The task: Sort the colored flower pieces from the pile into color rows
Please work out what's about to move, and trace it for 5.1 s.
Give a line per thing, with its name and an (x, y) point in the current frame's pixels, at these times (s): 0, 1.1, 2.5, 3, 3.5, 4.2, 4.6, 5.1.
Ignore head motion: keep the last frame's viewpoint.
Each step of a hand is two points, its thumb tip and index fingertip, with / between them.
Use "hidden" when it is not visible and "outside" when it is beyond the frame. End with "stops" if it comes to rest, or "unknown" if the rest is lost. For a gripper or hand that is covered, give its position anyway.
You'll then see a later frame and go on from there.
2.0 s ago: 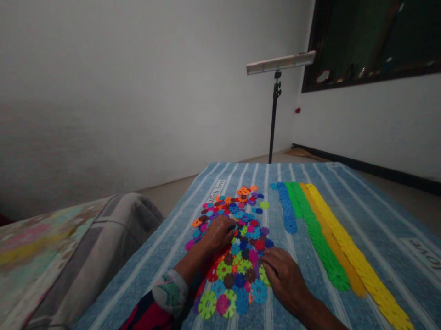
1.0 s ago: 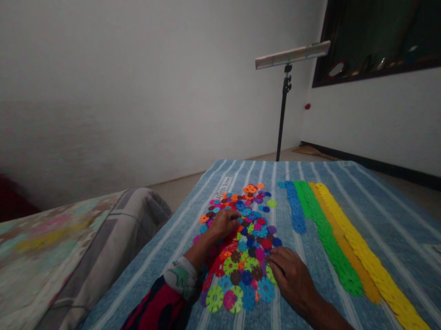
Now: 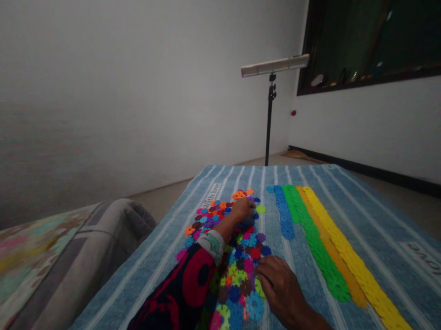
light blue flower piece: (254, 209) (270, 188) (270, 188) (270, 189) (270, 189) (270, 189) hidden hidden
light blue flower piece: hidden hidden hidden hidden (250, 212) (263, 195) (271, 187) (270, 189)
left hand: (250, 212)/(255, 211) (267, 191)/(271, 188) (264, 195)/(269, 191) (254, 205)/(258, 204) (246, 216)/(247, 216) (258, 196)/(261, 196) (266, 190)/(270, 189) (254, 192)/(257, 189)

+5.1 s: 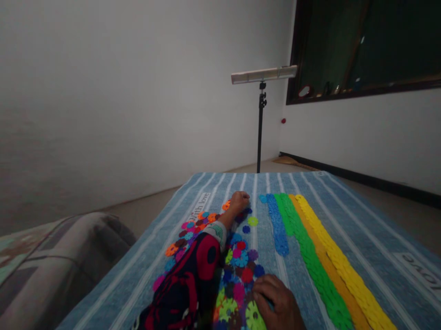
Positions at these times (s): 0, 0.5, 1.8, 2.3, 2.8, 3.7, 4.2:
light blue flower piece: hidden hidden (249, 219) (263, 198) stops
left hand: (247, 202)/(250, 199) (225, 226)/(228, 225) (245, 219)/(245, 222) (259, 201)/(261, 203) (255, 203)/(258, 201) (241, 251)/(242, 245) (235, 255)/(240, 246)

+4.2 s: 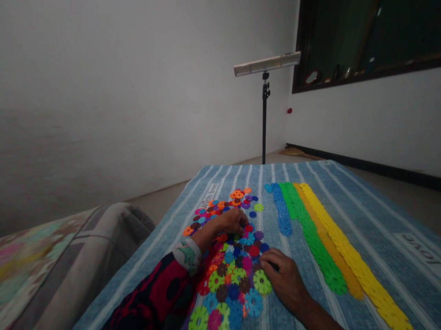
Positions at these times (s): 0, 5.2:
orange flower piece stack: (237, 195) (261, 185)
left hand: (242, 236)/(247, 229) (259, 191)/(261, 183)

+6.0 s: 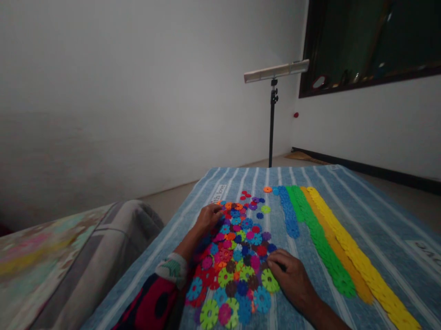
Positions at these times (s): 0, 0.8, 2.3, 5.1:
left hand: (221, 212)/(223, 212) (196, 219)/(200, 220) (209, 223)/(212, 226) (208, 221)/(210, 222)
right hand: (270, 262)/(266, 270) (269, 263)/(267, 271) (267, 279)/(264, 271) (285, 225)/(283, 224)

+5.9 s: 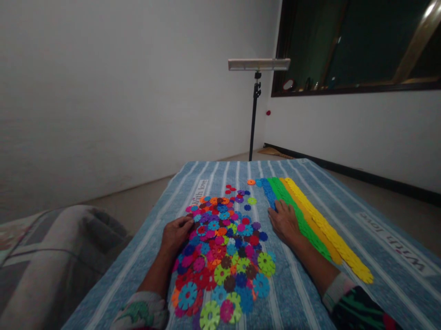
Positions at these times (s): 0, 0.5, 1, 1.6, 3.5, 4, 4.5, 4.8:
blue flower piece: hidden hidden hidden (247, 223) (277, 217) (284, 223) stops
right hand: (271, 215)/(269, 211) (272, 216)/(271, 213) (258, 225)/(256, 226) (247, 226)/(247, 222) (281, 213)/(281, 218) (288, 217)/(287, 220) (241, 218)/(240, 217) (238, 221)/(238, 217)

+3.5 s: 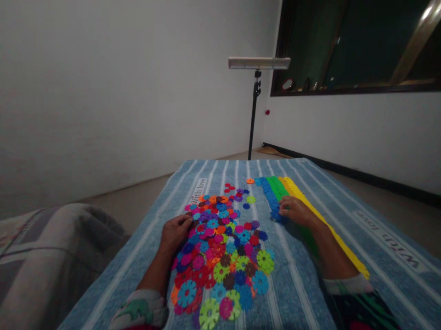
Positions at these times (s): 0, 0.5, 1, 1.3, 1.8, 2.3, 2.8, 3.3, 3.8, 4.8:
blue flower piece: (276, 215) (283, 221) (283, 223) (283, 223) hidden hidden hidden hidden hidden hidden
blue flower piece: hidden hidden (238, 213) (236, 216) (248, 211) (283, 220) (283, 223) (284, 226) stops
right hand: (280, 212)/(280, 217) (286, 216)/(285, 219) (240, 217)/(239, 216) (237, 220)/(237, 215) (252, 209)/(252, 214) (285, 216)/(286, 221) (283, 215)/(281, 215) (243, 237)/(245, 238) (238, 244)/(236, 248) (240, 247)/(236, 240)

